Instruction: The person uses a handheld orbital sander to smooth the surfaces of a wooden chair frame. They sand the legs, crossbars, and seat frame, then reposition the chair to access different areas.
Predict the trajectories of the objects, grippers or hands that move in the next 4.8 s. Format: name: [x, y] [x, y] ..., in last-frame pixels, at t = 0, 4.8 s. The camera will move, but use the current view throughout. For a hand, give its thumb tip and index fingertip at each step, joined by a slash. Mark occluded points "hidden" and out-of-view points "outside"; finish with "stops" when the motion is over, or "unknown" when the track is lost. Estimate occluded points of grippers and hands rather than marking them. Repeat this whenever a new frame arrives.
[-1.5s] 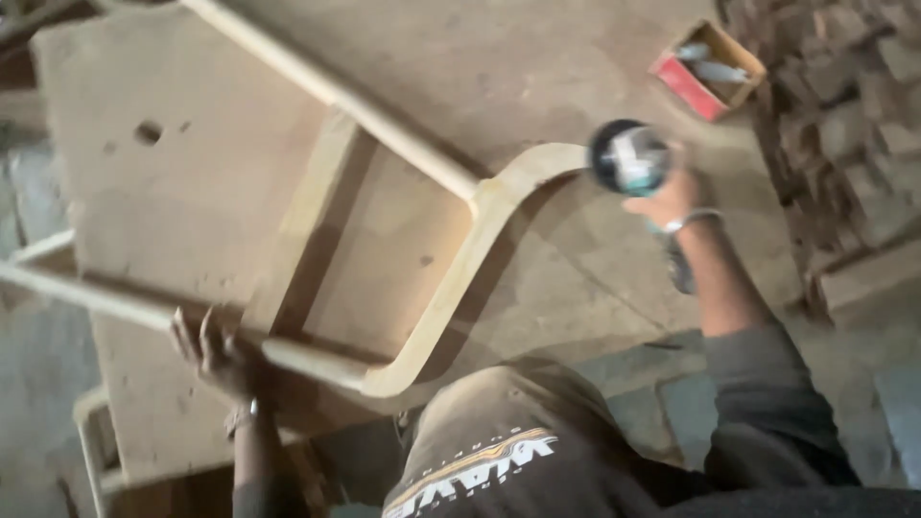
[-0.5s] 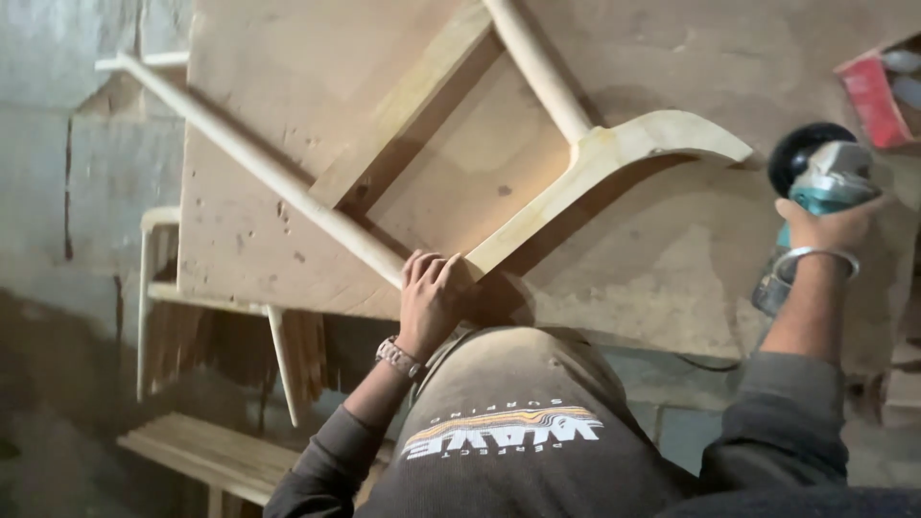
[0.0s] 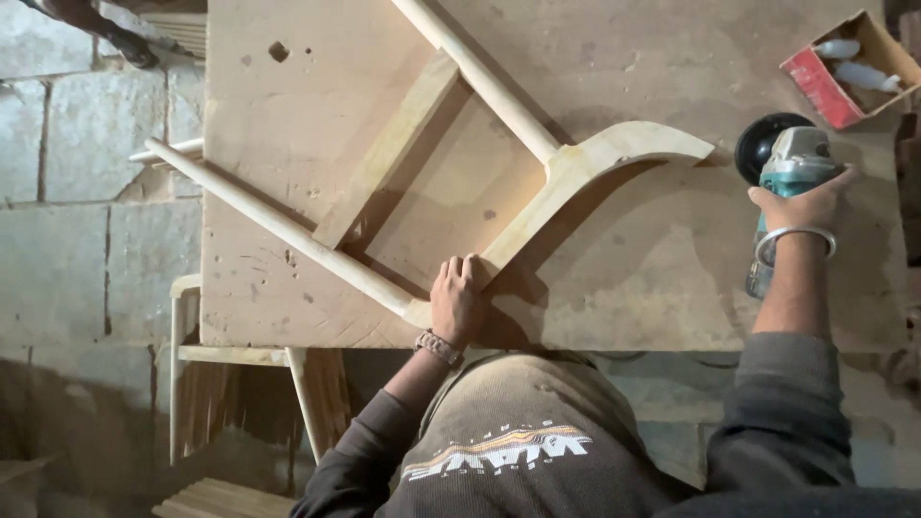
wooden chair side frame: [518, 230] outside
teal handheld sander: [789, 180] [778, 203]
left hand: [492, 288]/[474, 255] outside

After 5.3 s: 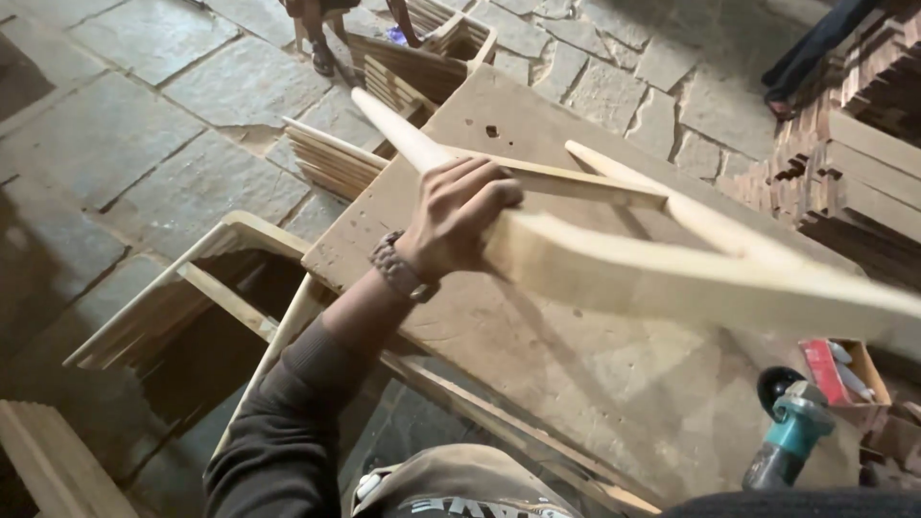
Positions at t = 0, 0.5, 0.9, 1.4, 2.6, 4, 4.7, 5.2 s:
wooden chair side frame: [648, 273] [523, 342] [430, 354] [467, 356] [459, 337] [456, 332] [462, 348] [456, 357]
left hand: [543, 250]/[512, 196] [380, 283]/[352, 227] [344, 352]/[328, 312] [307, 402]/[297, 377] outside outside outside outside

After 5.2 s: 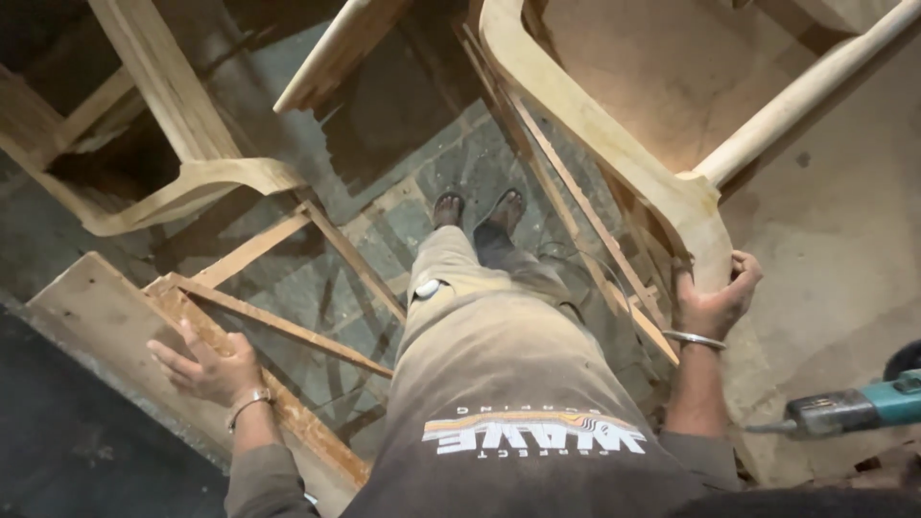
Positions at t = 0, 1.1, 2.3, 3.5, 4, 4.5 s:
wooden chair side frame: [612, 141] [622, 124] [587, 104] [599, 124] [610, 129] [610, 129]
left hand: [227, 333]/[189, 323] [247, 325]/[204, 320] [598, 151]/[601, 123] [619, 181]/[619, 157] [612, 259]/[606, 253] [699, 400]/[725, 392]
right hand: [681, 258]/[735, 252] [683, 265]/[748, 238] [716, 362]/[744, 343] [706, 366]/[744, 350] [732, 375]/[760, 370] [605, 379]/[601, 373]

